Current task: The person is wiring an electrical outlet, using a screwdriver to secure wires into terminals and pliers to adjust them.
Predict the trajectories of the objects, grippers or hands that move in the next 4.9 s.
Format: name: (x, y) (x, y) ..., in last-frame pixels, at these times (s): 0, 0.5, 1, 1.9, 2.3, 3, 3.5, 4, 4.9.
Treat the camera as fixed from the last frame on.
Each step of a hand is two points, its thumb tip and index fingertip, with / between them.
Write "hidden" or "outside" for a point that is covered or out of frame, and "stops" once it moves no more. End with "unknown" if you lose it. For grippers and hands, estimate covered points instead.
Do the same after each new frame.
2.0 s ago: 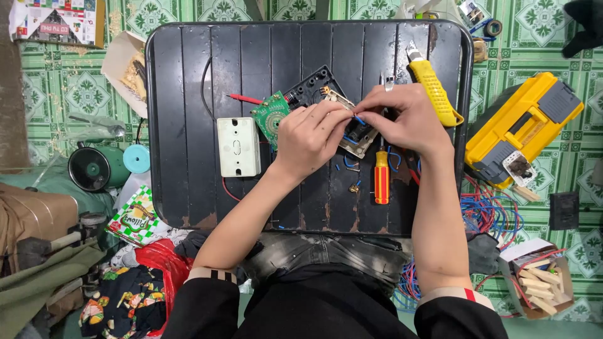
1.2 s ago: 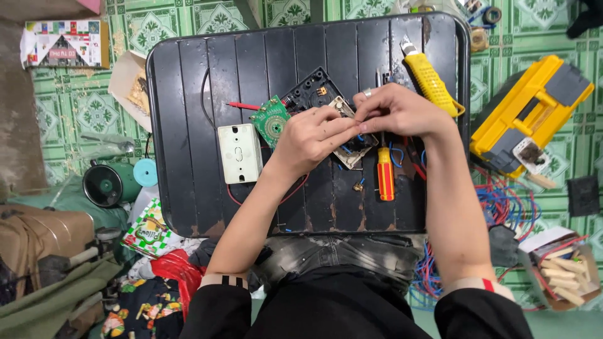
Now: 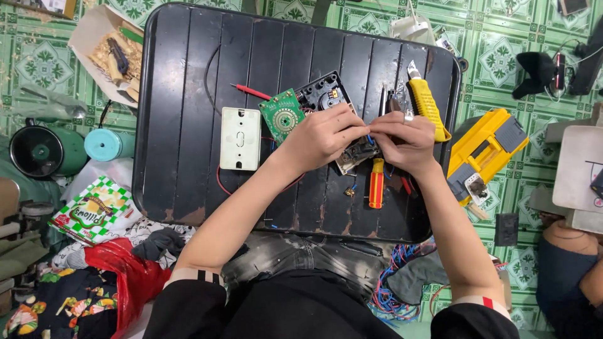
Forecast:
beige outlet plate with blue wires: (354, 151) (351, 153) (351, 150) (355, 159) (353, 158) (353, 167) (352, 169) (351, 180) (352, 184)
left hand: (355, 127)/(360, 134) (367, 130)/(365, 141) (358, 127)/(358, 136) (343, 156)/(339, 152) (343, 155)/(343, 155) (340, 156)/(334, 165) (332, 149)/(339, 156) (336, 169)/(340, 169) (339, 179)/(343, 178)
right hand: (369, 127)/(369, 132) (364, 136)/(361, 137) (375, 157)/(377, 127) (356, 172)/(372, 150) (347, 174)/(365, 156) (348, 179)/(379, 154) (346, 181)/(376, 157) (345, 184)/(377, 177) (345, 184)/(372, 180)

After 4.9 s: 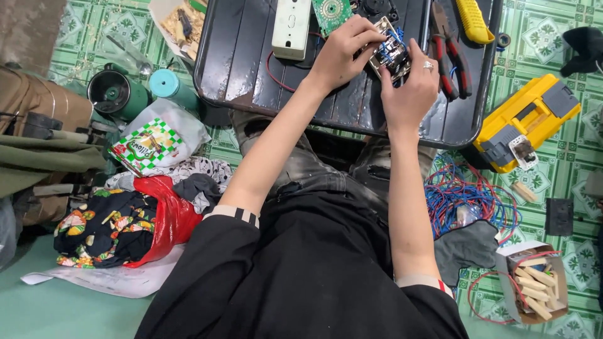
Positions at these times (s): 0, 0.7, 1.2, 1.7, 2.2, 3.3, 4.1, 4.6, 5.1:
beige outlet plate with blue wires: (391, 52) (389, 50) (394, 47) (395, 31) (394, 18) (393, 20) (392, 23) (389, 12) (389, 12)
yellow and red screwdriver: (425, 24) (425, 24) (425, 24) (425, 24) (425, 24) (425, 24) (449, 99) (424, 137) (426, 140)
left hand: (378, 44)/(383, 37) (377, 42)/(385, 33) (370, 44)/(374, 48) (383, 39)/(382, 40) (379, 34)/(379, 24) (377, 55)/(390, 10) (387, 57)/(383, 27) (409, 94)/(418, 79) (309, 8)/(311, 35)
right hand: (383, 65)/(411, 42) (384, 64)/(408, 43) (396, 60)/(414, 13) (391, 61)/(418, 16) (392, 52)/(413, 14) (406, 66)/(426, 51) (453, 99)/(446, 87) (422, 140)/(412, 130) (432, 140)/(421, 126)

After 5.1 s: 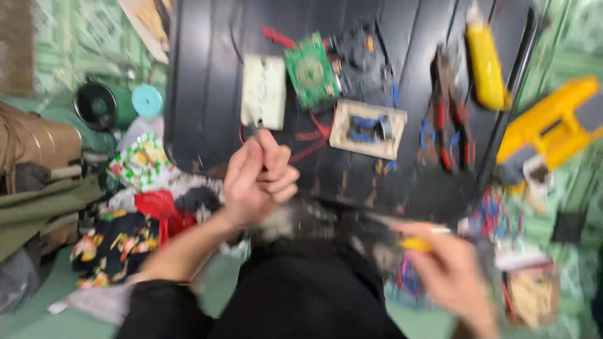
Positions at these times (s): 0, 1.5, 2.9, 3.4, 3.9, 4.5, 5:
beige outlet plate with blue wires: (368, 129) (368, 129) (376, 70) (345, 44) (324, 50) (315, 33) (308, 24)
yellow and red screwdriver: (413, 244) (362, 236) (479, 41) (472, 44) (479, 87) (434, 92) (427, 93)
left hand: (268, 149)/(274, 174) (344, 212)/(385, 215) (343, 82)/(361, 47) (333, 71)/(327, 43) (312, 62)/(303, 49) (293, 60)/(298, 40) (291, 65)/(279, 26)
right hand: (419, 249)/(409, 226) (360, 243)/(364, 230) (467, 64)/(495, 35) (476, 84)/(521, 52) (505, 123)/(541, 124) (450, 138)/(480, 135) (442, 139)/(475, 137)

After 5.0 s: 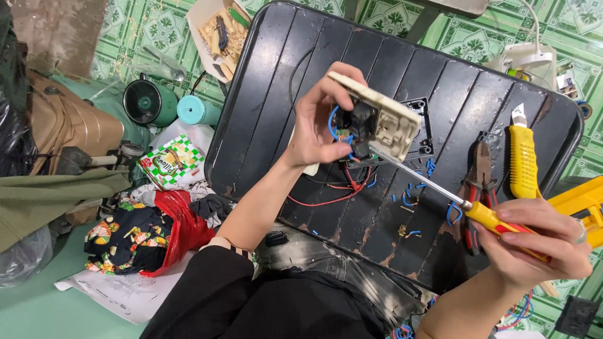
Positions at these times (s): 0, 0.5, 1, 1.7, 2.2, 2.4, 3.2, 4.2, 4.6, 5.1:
beige outlet plate with blue wires: (375, 118) (367, 100) (379, 111) (388, 116) (369, 87) (391, 133) (384, 149) (285, 164) (307, 178) (325, 190)
yellow and red screwdriver: (473, 209) (494, 204) (474, 205) (471, 197) (497, 207) (509, 193) (420, 207) (353, 226) (358, 234) (363, 230)
left hand: (351, 145)/(347, 110) (347, 123)/(341, 83) (357, 134)/(359, 98) (361, 134)/(367, 104) (348, 112)/(342, 71) (349, 129)/(376, 86) (402, 180)/(370, 125) (321, 190)/(253, 141) (343, 207)/(292, 154) (355, 217)/(318, 166)
right hand: (469, 224)/(502, 233) (491, 217)/(523, 240) (472, 221)/(508, 229) (478, 205)/(510, 204) (493, 211)/(488, 190) (526, 194)/(505, 170) (429, 207)/(427, 200) (406, 273)/(389, 263) (407, 272)/(397, 263) (406, 252)/(399, 248)

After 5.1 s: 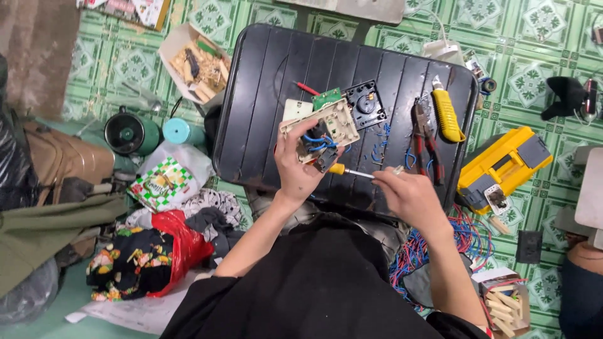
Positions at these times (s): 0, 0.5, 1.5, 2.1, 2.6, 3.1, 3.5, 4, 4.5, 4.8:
beige outlet plate with blue wires: (322, 133) (331, 132) (238, 99) (271, 98) (364, 111) (372, 108) (372, 108) (375, 111) stops
yellow and red screwdriver: (349, 171) (356, 168) (460, 150) (502, 175) (470, 136) (461, 145) (451, 138) (455, 139) (460, 133) (460, 130)
left hand: (343, 149)/(315, 119) (337, 162)/(327, 128) (248, 106)/(225, 83) (289, 116)/(265, 91) (362, 138)/(357, 91) (368, 128)/(362, 95) (366, 125)/(361, 97) (359, 125)/(364, 110) (349, 129)/(369, 111) (358, 127)/(369, 110)
right hand: (379, 177)/(374, 177) (374, 178)/(367, 167) (452, 157)/(454, 174) (497, 164)/(486, 171) (473, 126)/(451, 139) (445, 138)/(448, 139) (432, 132)/(437, 135) (440, 130)/(444, 134) (446, 126)/(448, 127) (445, 120)/(448, 125)

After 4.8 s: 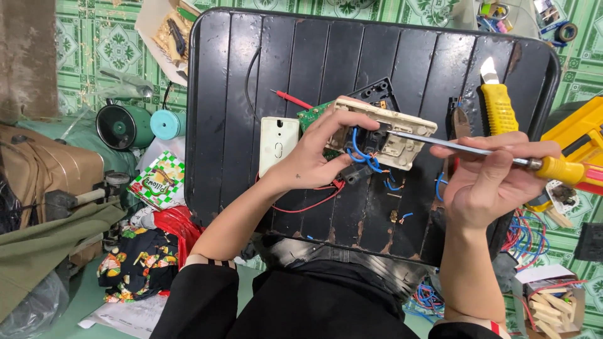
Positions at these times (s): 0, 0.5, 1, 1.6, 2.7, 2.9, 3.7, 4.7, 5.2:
beige outlet plate with blue wires: (381, 135) (378, 135) (381, 141) (377, 142) (381, 147) (379, 149) (379, 148) (397, 141) (389, 130)
yellow and red screwdriver: (530, 164) (528, 162) (544, 141) (541, 128) (538, 125) (540, 128) (538, 117) (553, 130) (548, 108)
left hand: (355, 151)/(371, 127) (366, 151)/(370, 123) (371, 160)/(373, 126) (364, 158)/(365, 124) (369, 162)/(376, 133) (369, 162)/(376, 132) (375, 165)/(377, 131) (384, 157)/(391, 131) (381, 152)/(384, 115)
right hand: (503, 145)/(509, 151) (484, 145)/(506, 136) (493, 136)/(505, 123) (508, 131)/(505, 120) (505, 127)/(499, 118) (506, 126)/(501, 118) (506, 117)/(500, 109) (488, 122)/(509, 104) (482, 111)/(506, 93)

